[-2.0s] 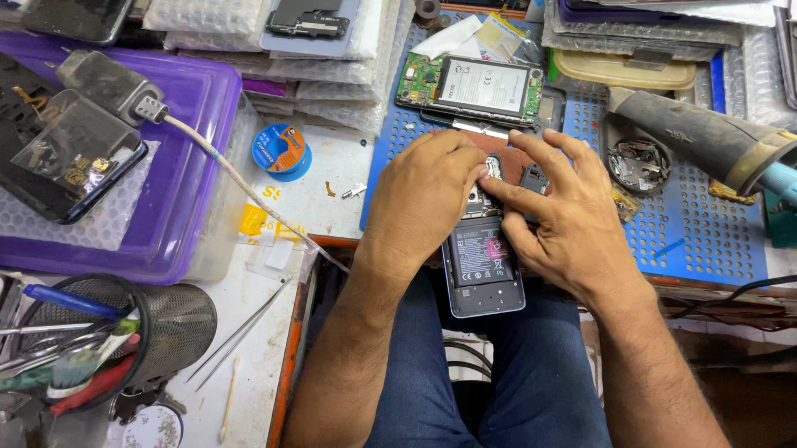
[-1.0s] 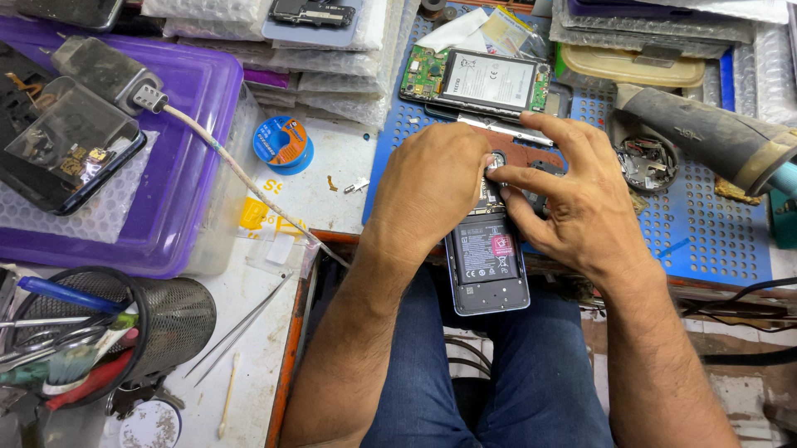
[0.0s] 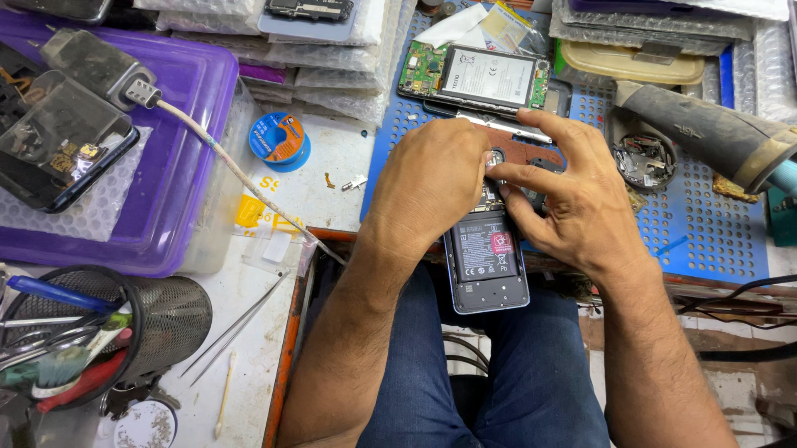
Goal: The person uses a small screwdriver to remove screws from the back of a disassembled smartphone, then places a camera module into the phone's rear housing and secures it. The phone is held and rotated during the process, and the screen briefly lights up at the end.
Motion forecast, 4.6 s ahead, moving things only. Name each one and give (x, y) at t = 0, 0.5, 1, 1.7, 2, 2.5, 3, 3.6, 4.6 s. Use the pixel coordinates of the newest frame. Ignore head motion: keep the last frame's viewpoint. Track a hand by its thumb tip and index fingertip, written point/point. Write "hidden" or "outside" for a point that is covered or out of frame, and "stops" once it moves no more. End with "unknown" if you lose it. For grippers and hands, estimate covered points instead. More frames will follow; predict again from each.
left hand: (481, 155)/(474, 161) (483, 155)/(472, 161) (485, 154)/(480, 155) (479, 153)/(475, 157) (483, 152)/(475, 155) (485, 154)/(475, 156) (485, 153)/(476, 156) (481, 157)/(472, 158) (439, 265)/(462, 247)

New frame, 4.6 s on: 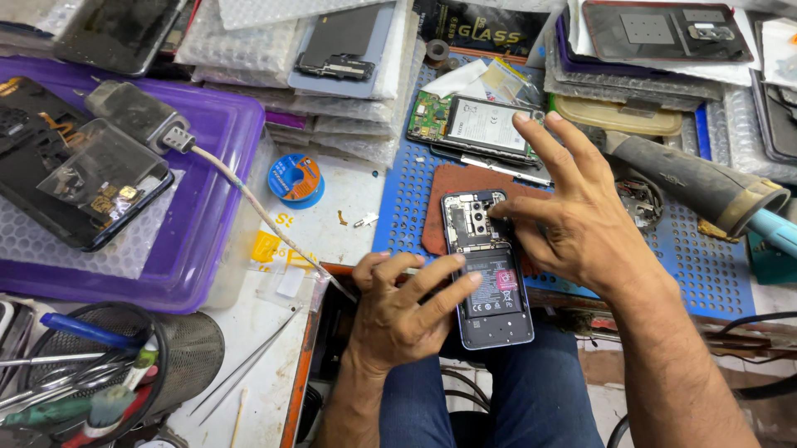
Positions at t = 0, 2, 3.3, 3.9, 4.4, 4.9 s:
small blue screwdriver: hidden hidden (503, 165) (558, 206) stops
left hand: (451, 298)/(476, 282) (466, 294)/(480, 284) stops

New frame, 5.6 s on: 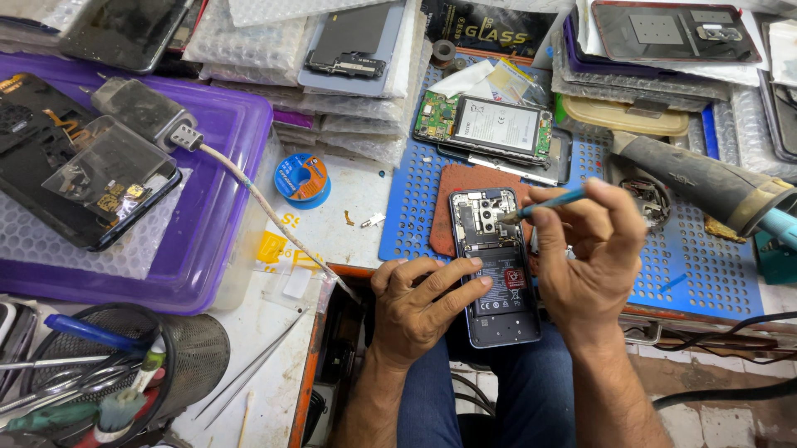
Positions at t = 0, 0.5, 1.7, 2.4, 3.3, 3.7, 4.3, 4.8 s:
small blue screwdriver: (548, 204) (534, 197) (531, 192) (455, 169) (533, 196) (536, 183) (524, 181) (518, 182)
right hand: (541, 214)/(591, 188) (522, 203)/(566, 163) (521, 212)/(568, 168) (454, 181)/(485, 140) (527, 205)/(580, 177) (529, 191)/(584, 172) (519, 189)/(570, 166) (511, 189)/(558, 164)

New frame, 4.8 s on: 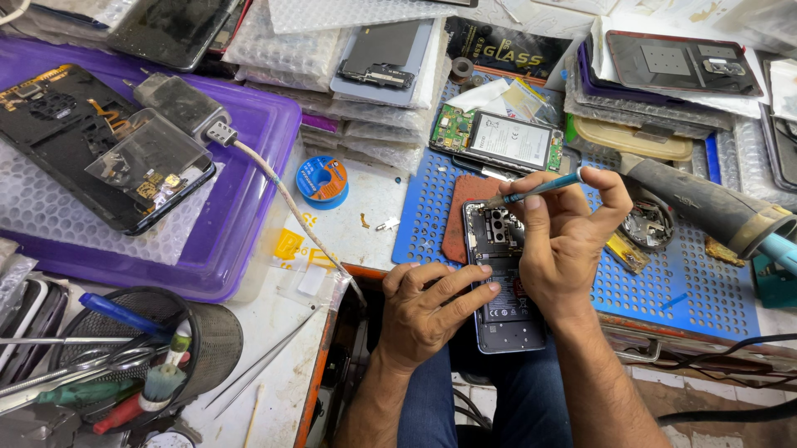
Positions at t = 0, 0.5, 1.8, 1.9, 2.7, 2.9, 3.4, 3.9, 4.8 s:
small blue screwdriver: (534, 190) (512, 172) (654, 162) (696, 188) (571, 191) (566, 186) (571, 191) (552, 206) (564, 351)
right hand: (526, 197)/(574, 175) (500, 181)/(543, 145) (610, 175)/(709, 141) (667, 198)/(742, 148) (540, 214)/(537, 218) (536, 216)/(539, 222) (536, 214)/(535, 210) (522, 215)/(527, 216) (527, 340)/(536, 320)

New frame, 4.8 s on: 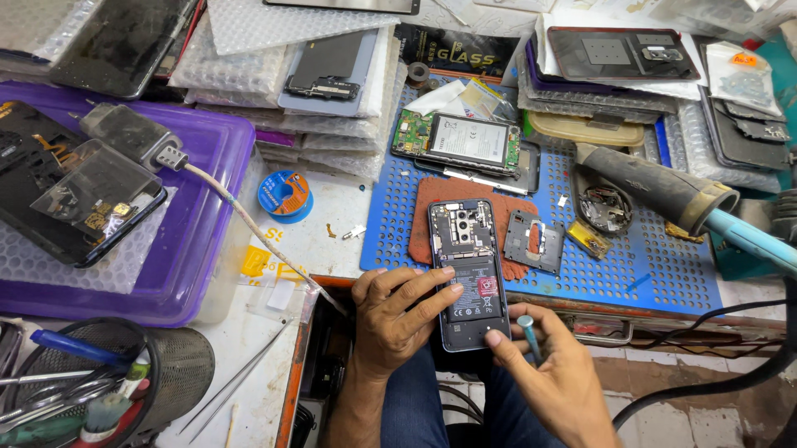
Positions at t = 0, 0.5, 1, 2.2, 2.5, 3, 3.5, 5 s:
opened smartphone with exposed black battery: (467, 273) (466, 276) (467, 276) (463, 278) (465, 275) (464, 273) (459, 270) (447, 269)
small blue screwdriver: (533, 343) (538, 339) (520, 293) (529, 286) (565, 273) (546, 240) (533, 236) (526, 225)
left hand: (443, 300)/(458, 292) (441, 300)/(458, 291) (440, 301)/(457, 290) (439, 301)/(456, 291) (434, 306)/(456, 293) (432, 304)/(453, 291) (436, 301)/(451, 290) (430, 296)/(442, 285)
right hand: (496, 336)/(505, 316) (494, 334)/(493, 308) (490, 288)/(490, 257) (503, 281)/(504, 246) (517, 268)/(520, 253) (499, 254)/(503, 243) (494, 253)/(501, 238) (491, 246)/(496, 237)

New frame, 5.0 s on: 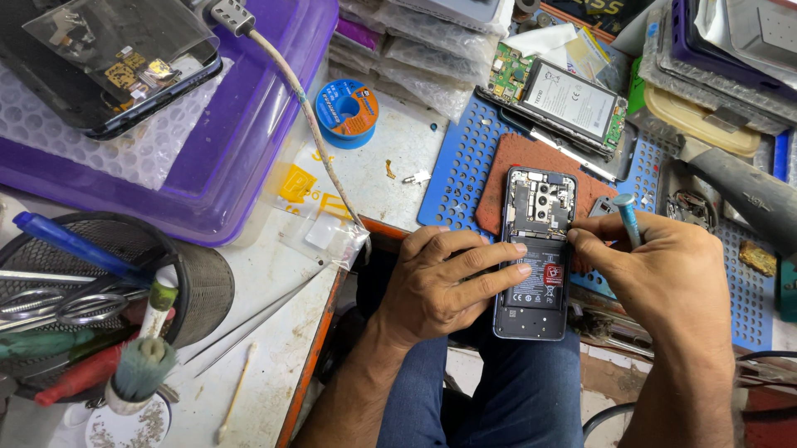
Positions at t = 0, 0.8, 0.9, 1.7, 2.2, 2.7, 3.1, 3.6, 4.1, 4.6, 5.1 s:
small blue screwdriver: (631, 224) (608, 201) (602, 207) (638, 218) (619, 203) (648, 225) (593, 277) (567, 272) (601, 265) (566, 277) (563, 270)
right hand: (578, 237)/(584, 227) (576, 239)/(595, 225) (575, 238)/(597, 221) (588, 238)/(597, 216) (579, 233)/(598, 208) (598, 238)/(613, 207) (576, 284)/(562, 240) (555, 285)/(551, 244) (577, 276)/(561, 236) (551, 286)/(541, 242) (550, 283)/(538, 242)

